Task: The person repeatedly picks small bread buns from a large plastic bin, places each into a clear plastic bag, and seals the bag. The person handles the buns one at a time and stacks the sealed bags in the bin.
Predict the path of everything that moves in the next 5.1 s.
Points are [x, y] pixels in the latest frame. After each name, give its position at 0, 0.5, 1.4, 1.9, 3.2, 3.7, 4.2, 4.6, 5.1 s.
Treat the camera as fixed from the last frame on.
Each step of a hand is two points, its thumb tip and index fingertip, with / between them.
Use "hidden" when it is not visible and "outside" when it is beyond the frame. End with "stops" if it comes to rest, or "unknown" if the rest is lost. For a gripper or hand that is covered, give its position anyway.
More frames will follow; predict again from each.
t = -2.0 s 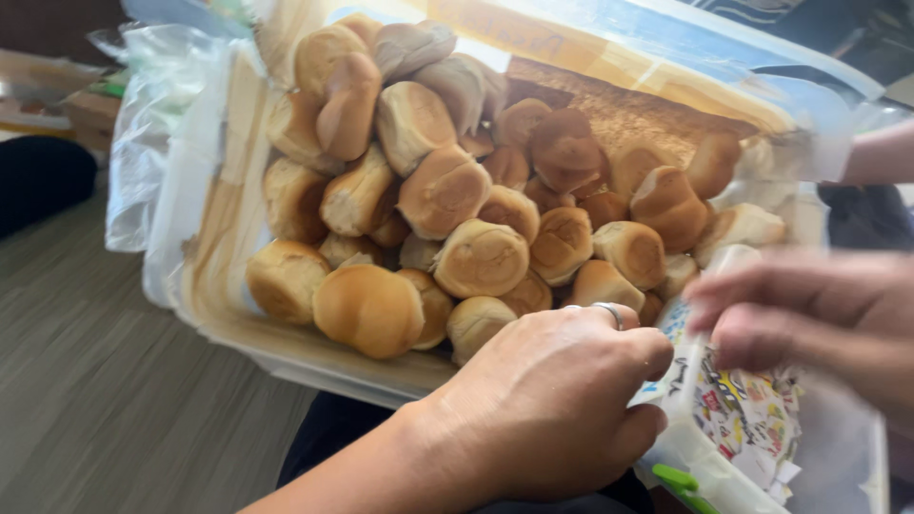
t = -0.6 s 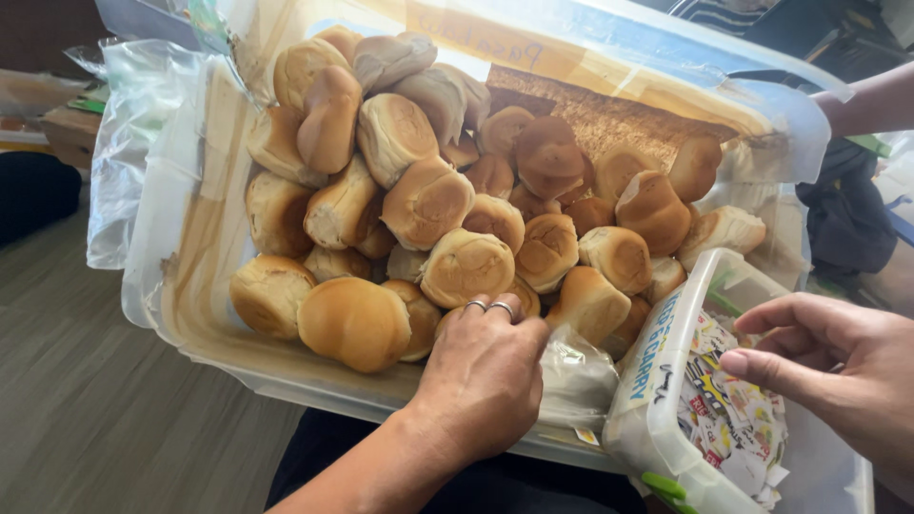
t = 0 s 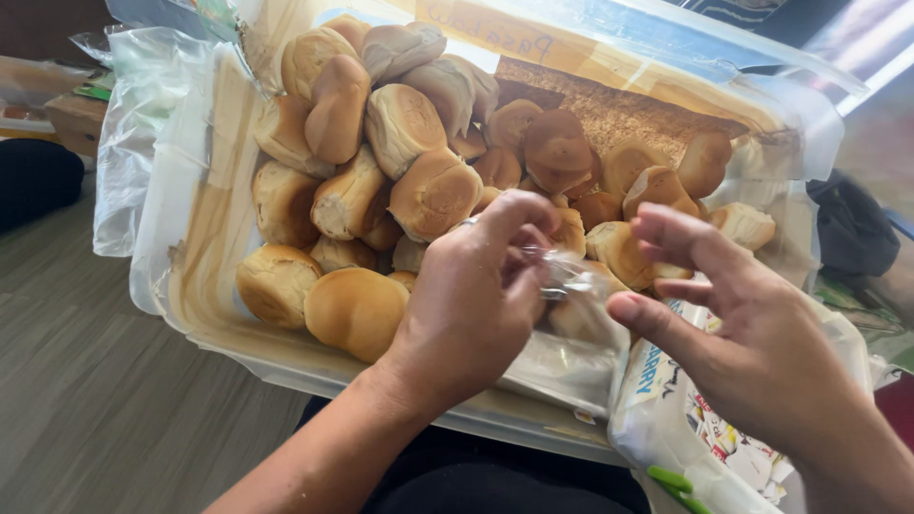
clear plastic bag: [574, 307] [581, 310] [632, 220] [627, 231] [591, 272] [541, 191] [613, 329] [601, 295] [596, 252]
left hand: [545, 268]/[551, 237] [592, 288]/[584, 245] [523, 202]/[528, 200] [497, 213]/[496, 197] [576, 213]/[572, 191] [398, 115]/[380, 87] [622, 234]/[611, 222] [592, 201]/[569, 210] [539, 160]/[537, 192]
right hand: [627, 304]/[642, 227] [652, 233]/[641, 209] [812, 193]/[810, 186] [784, 188]/[790, 189] [643, 232]/[619, 219] [676, 232]/[668, 218] [626, 291]/[639, 227] [651, 235]/[643, 227] [657, 186]/[662, 204]

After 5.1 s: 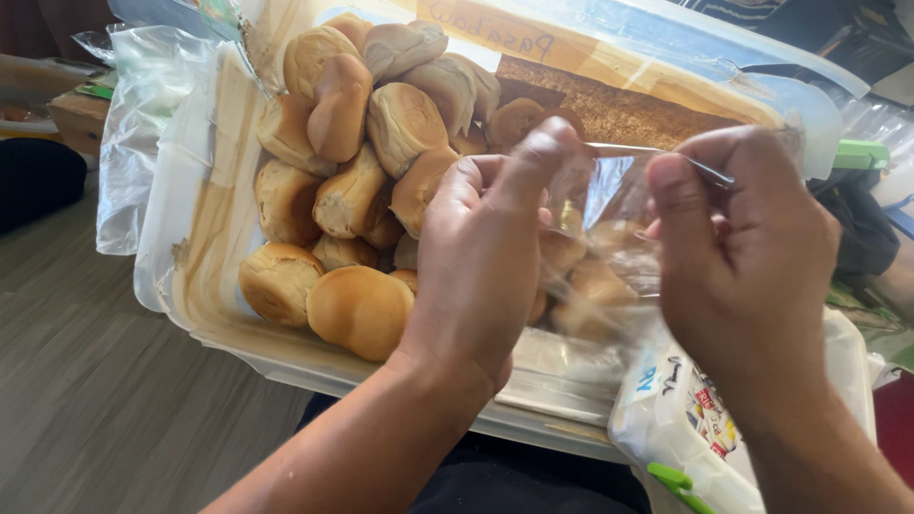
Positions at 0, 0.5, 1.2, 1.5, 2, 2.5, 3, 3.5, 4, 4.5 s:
clear plastic bag: [600, 250] [665, 380] [650, 401] [606, 246] [570, 326] [550, 267] [586, 278] [566, 350] [601, 329] [602, 362]
left hand: [543, 158]/[541, 190] [481, 166]/[541, 181] [492, 171]/[552, 182] [609, 170]/[595, 155] [613, 176]/[610, 191] [486, 154]/[500, 163] [459, 131]/[508, 125] [623, 224]/[617, 227] [575, 154]/[604, 193] [565, 171]/[596, 208]
right hand: [661, 184]/[666, 202] [473, 183]/[533, 239] [508, 207]/[548, 246] [671, 101]/[612, 165] [632, 216]/[619, 180] [751, 146]/[737, 153] [712, 164]/[685, 183] [692, 185]/[664, 205] [827, 148]/[759, 241] [722, 251]/[676, 309]

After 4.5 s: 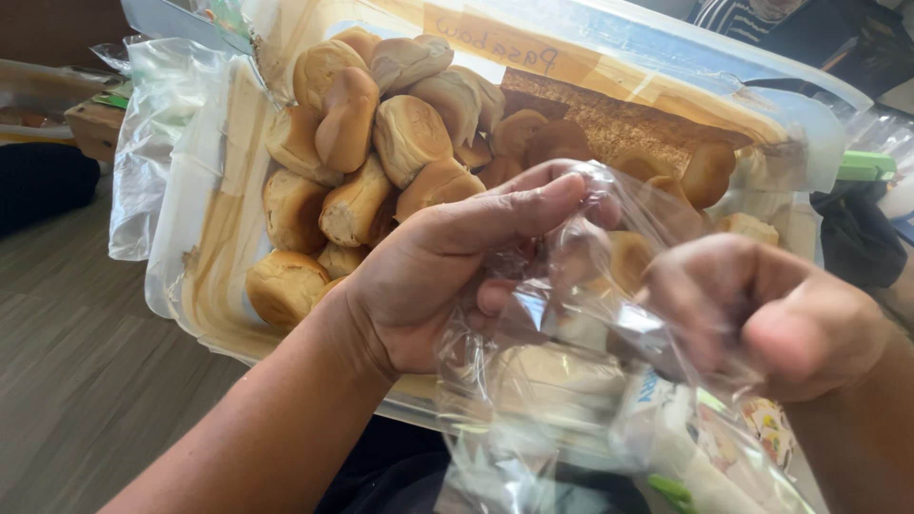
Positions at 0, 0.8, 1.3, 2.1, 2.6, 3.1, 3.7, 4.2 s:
clear plastic bag: [593, 364] [635, 361] [615, 375] [636, 364] [488, 380] [431, 351] [449, 340] [471, 323]
golden bread bun: [437, 188] [437, 188] [437, 188] [437, 188] [437, 188] [437, 188] [467, 168] [516, 181]
left hand: [554, 174]/[585, 211] [550, 236]/[575, 286] [556, 255]/[574, 284] [549, 263]/[556, 295] [493, 342]/[478, 344] [415, 309]/[423, 315] [451, 304]/[452, 311] [489, 280]/[490, 261]
right hand: [713, 253]/[669, 311] [729, 367]/[682, 390] [739, 392]/[681, 405] [733, 409]/[671, 409] [598, 482]/[592, 431] [483, 182]/[487, 153] [470, 174]/[506, 149] [537, 231]/[555, 161]

